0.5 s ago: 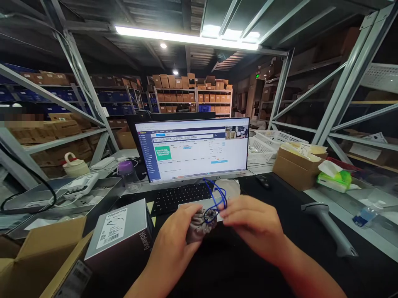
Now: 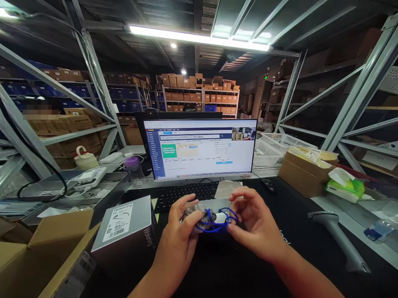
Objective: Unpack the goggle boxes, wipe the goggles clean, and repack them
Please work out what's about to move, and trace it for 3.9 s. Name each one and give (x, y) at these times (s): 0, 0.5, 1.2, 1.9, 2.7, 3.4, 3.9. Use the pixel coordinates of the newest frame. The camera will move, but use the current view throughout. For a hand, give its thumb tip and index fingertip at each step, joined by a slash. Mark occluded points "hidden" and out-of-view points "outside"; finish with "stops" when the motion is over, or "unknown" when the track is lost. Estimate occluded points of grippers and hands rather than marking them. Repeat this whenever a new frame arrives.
gray pouch with blue drawstring: (198, 220) (190, 217) (190, 217) (199, 231) (208, 226) (212, 219) (212, 226)
left hand: (192, 222)/(203, 215) (182, 223)/(202, 215) (182, 223)/(200, 217) (195, 236)/(192, 245) unknown
right hand: (229, 224)/(231, 199) (255, 232)/(252, 247) (240, 209)/(232, 209) (221, 228)/(218, 234) (226, 223)/(212, 219) (234, 225)/(229, 218) (231, 222)/(221, 222)

